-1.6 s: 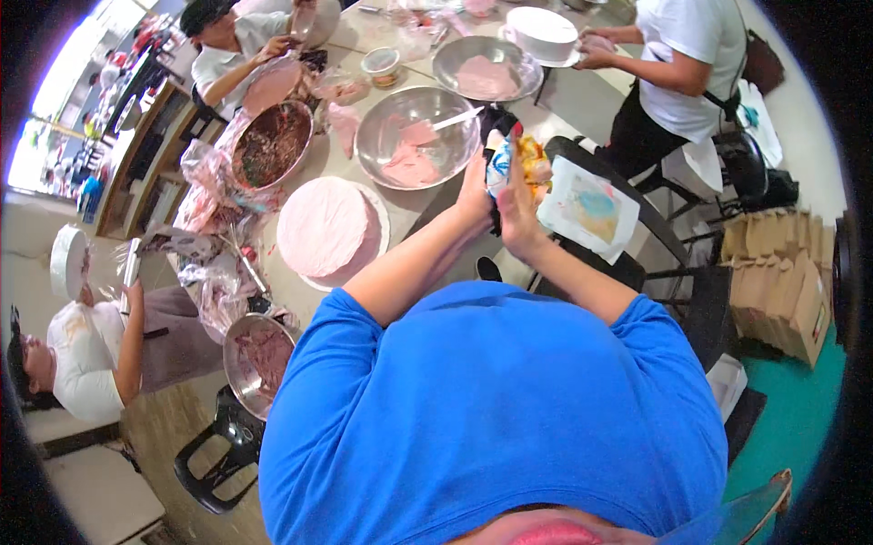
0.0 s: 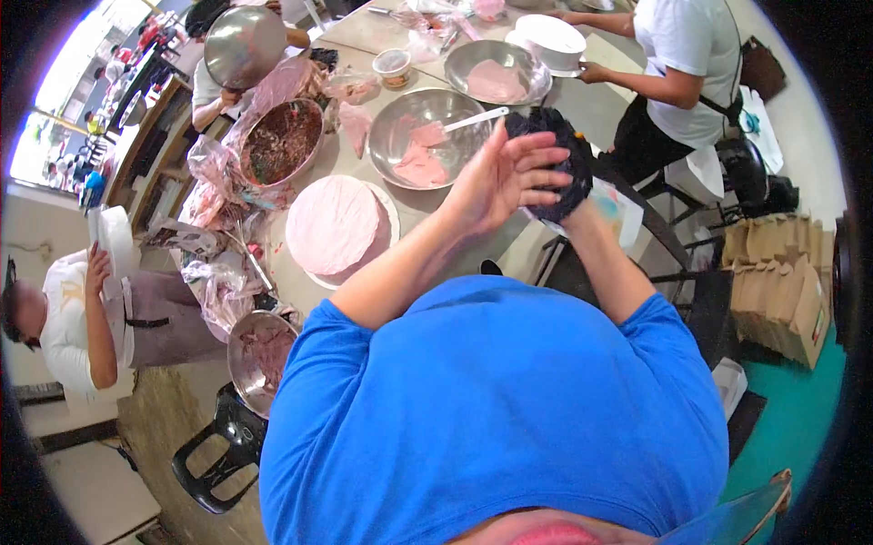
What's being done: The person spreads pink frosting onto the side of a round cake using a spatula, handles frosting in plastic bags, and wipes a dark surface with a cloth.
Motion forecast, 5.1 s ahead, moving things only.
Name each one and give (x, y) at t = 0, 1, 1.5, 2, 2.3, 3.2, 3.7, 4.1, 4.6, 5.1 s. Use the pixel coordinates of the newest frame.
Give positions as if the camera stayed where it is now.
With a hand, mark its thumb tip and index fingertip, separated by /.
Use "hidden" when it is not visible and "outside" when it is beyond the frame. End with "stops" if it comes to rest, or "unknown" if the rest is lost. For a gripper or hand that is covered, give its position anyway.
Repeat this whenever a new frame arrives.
black cloth with colorful print: (557, 163) (480, 162) (478, 185) (440, 183) (505, 175) (513, 165) (596, 184) (595, 206) (595, 189) (584, 183)
pink-stained plastic piping bag: (355, 127) (355, 127) (355, 127) (355, 127) (355, 127) (355, 127) (355, 127) (355, 127) (349, 122) (323, 105)
left hand: (505, 136)/(551, 148) (460, 122)/(492, 133) (488, 150)/(503, 144) (455, 132)/(450, 99) (510, 149)/(468, 108) (522, 154)/(495, 112) (416, 92)/(415, 81) (361, 103)/(354, 107) (336, 120)/(334, 120) (312, 111)/(296, 111)
right hand: (546, 143)/(535, 140) (510, 148)/(494, 132) (521, 129)/(485, 88) (484, 152)/(457, 143) (515, 137)/(484, 133) (522, 126)/(495, 116) (591, 164)/(596, 150) (586, 208)/(592, 189) (564, 166)/(562, 158) (516, 114)/(512, 113)

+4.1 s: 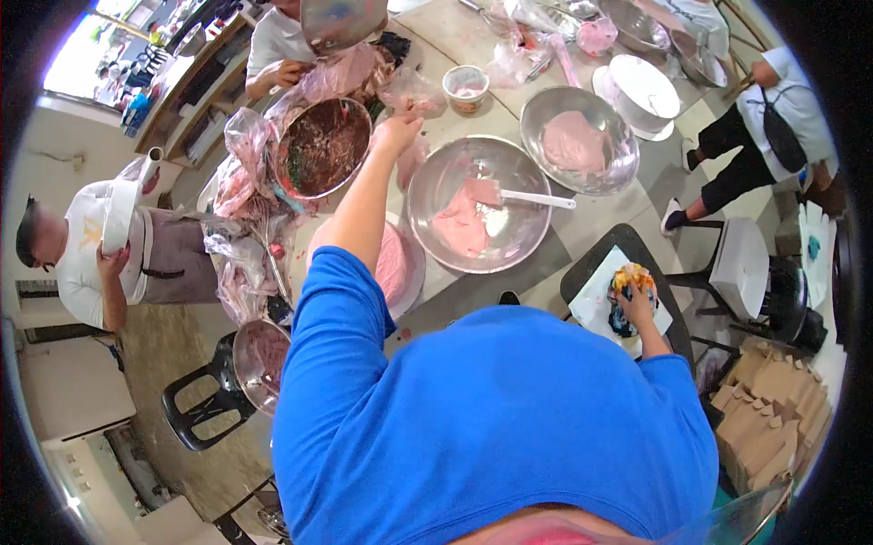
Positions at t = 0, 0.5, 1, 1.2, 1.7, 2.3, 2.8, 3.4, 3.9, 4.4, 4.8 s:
pink-stained plastic piping bag: (412, 157) (399, 147) (367, 141) (356, 148) (359, 176) (406, 237) (369, 264) (296, 245) (261, 244) (250, 239) (255, 236)
white rubber spatula: (518, 196) (518, 196) (518, 196) (500, 192) (485, 191) hidden hidden (500, 187) (491, 189) (496, 165) (516, 185)
left hand: (420, 123)/(412, 121) (388, 135)/(386, 133) (357, 135)/(340, 125) (350, 153)/(331, 131) (364, 179)/(342, 144) (399, 233)/(390, 195) (367, 262)/(359, 229) (309, 238)/(280, 203) (264, 248)/(231, 221) (252, 240)/(222, 212) (258, 232)/(233, 201)
right hand: (620, 296)/(633, 278) (613, 262)/(615, 250) (583, 220)/(579, 214) (537, 208)/(537, 196) (488, 199)/(485, 184) (435, 196)/(435, 194) (404, 219)/(405, 218) (522, 201)/(524, 188) (517, 202)/(522, 196) (539, 173)/(538, 170) (551, 203)/(546, 196)

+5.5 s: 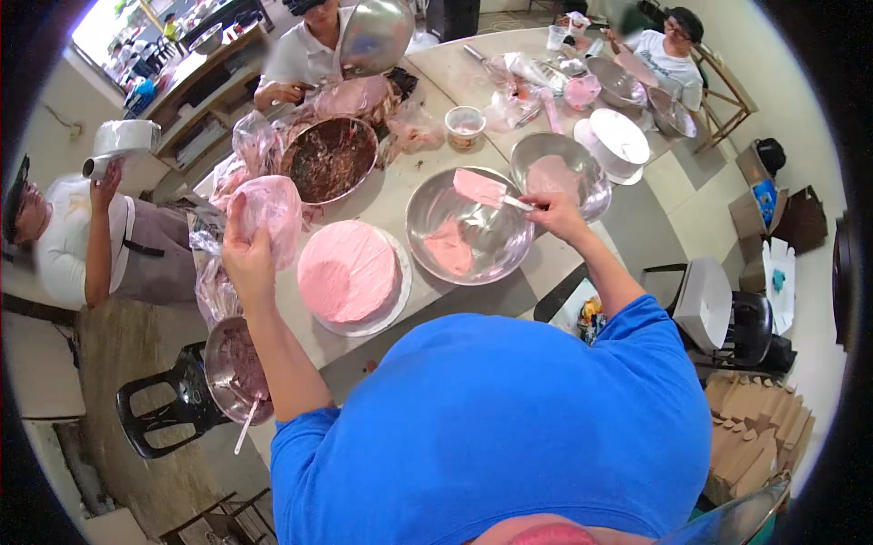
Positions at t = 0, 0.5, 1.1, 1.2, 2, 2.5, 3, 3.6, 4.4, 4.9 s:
pink-stained plastic piping bag: (270, 218) (239, 244) (225, 281) (223, 288) (213, 309) (214, 298) (213, 314) (220, 287) (205, 335) (207, 331)
white rubber spatula: (495, 195) (468, 175) (379, 136) (372, 140) (355, 150) (364, 149) (359, 165) (361, 155) (369, 162) (349, 166)
left hand: (262, 228)/(243, 195) (233, 250)/(209, 230) (223, 294)/(197, 270) (221, 302)/(196, 278) (214, 324)/(187, 302) (213, 311)/(189, 291) (212, 328)/(186, 308) (216, 301)/(190, 279) (203, 345)/(176, 330) (205, 344)/(177, 325)
right hand: (527, 219)/(522, 203) (506, 190)/(499, 177) (404, 128)/(402, 126) (387, 129)/(388, 128) (360, 135)/(363, 134) (369, 147)/(373, 144) (370, 156)/(371, 155) (372, 156)/(375, 156) (369, 165)/(376, 157) (368, 162)/(364, 159)

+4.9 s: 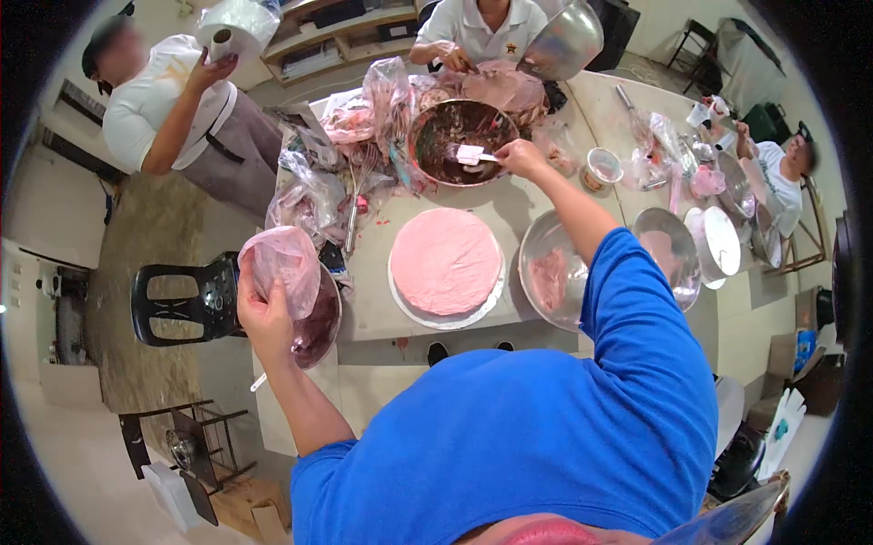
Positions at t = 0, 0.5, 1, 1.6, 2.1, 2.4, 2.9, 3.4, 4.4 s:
pink-stained plastic piping bag: (284, 268) (291, 262) (291, 264) (287, 272) (287, 270) (300, 256) (318, 221) (384, 152) (449, 132)
white rubber spatula: (480, 155) (494, 148) (498, 150) (499, 151) (501, 152) (503, 149) (502, 148) (501, 132) (486, 131)
left hand: (276, 282)/(251, 249) (284, 275)/(257, 242) (285, 275)/(258, 244) (280, 281)/(253, 253) (280, 281)/(253, 249) (289, 270)/(269, 235) (301, 234)/(292, 194) (368, 159)/(364, 127) (432, 128)/(438, 96)
right hand: (500, 160)/(497, 156) (517, 157)/(511, 150) (519, 161)/(515, 156) (521, 166)/(516, 161) (523, 168)/(518, 163) (525, 164)/(523, 162) (523, 161)/(520, 157) (526, 150)/(523, 146) (525, 132)/(522, 130)

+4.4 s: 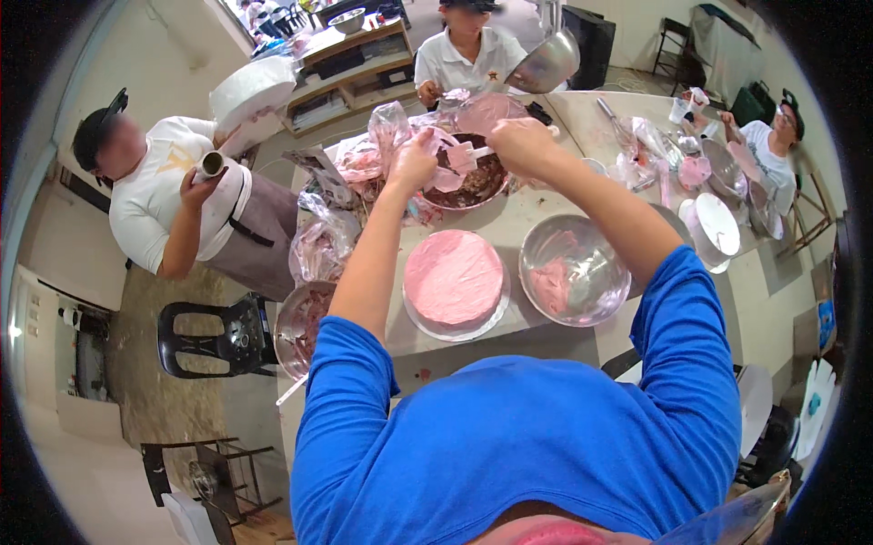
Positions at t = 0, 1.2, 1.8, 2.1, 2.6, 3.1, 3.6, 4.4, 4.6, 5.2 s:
pink-stained plastic piping bag: (443, 161) (391, 168) (368, 196) (365, 202) (361, 205) (415, 162) (463, 151) (472, 158) (470, 160) (402, 161)
white rubber spatula: (472, 154) (499, 157) (495, 177) (486, 187) (466, 179) (497, 130) (504, 132) (478, 139) (477, 130) (496, 157)
left hand: (429, 158)/(431, 131) (377, 170)/(375, 143) (353, 201)/(351, 169) (349, 213)/(349, 175) (345, 215)/(344, 180) (399, 167)/(395, 140) (451, 149)/(443, 125) (455, 154)/(462, 122) (451, 155)/(458, 124) (389, 165)/(386, 136)
right hand: (505, 150)/(503, 149) (526, 148)/(522, 143) (505, 169)/(504, 168) (499, 178)/(496, 179) (492, 180)/(480, 176) (522, 140)/(513, 132) (534, 129)/(526, 124) (489, 116)/(485, 112) (496, 115)/(494, 115) (523, 143)/(517, 141)

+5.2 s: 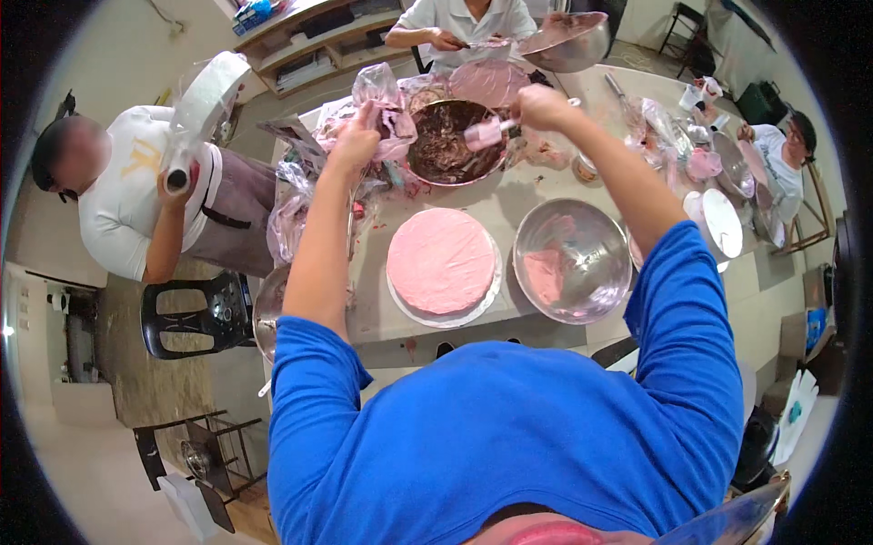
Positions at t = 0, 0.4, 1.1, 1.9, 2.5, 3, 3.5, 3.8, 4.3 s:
pink-stained plastic piping bag: (387, 132) (351, 155) (341, 164) (448, 123) (480, 134) (469, 134) (446, 115) (441, 113) (416, 109)
white rubber spatula: (494, 131) (479, 162) (451, 160) (487, 100) (487, 95) (487, 90) (478, 96) (479, 113) (513, 130)
left hand: (372, 137)/(371, 104) (333, 167)/(329, 131) (323, 176)/(317, 140) (438, 120)/(424, 93) (474, 123)/(466, 94) (453, 129)/(451, 97) (431, 110)/(429, 95) (419, 98)/(417, 90) (407, 97)/(411, 79)
right hand: (526, 118)/(519, 115) (494, 153)/(490, 150) (476, 163)/(466, 157) (528, 103)/(517, 94) (484, 92)/(480, 87) (520, 74)/(517, 73) (510, 113)/(506, 104) (517, 133)/(509, 124) (550, 153)/(540, 140)

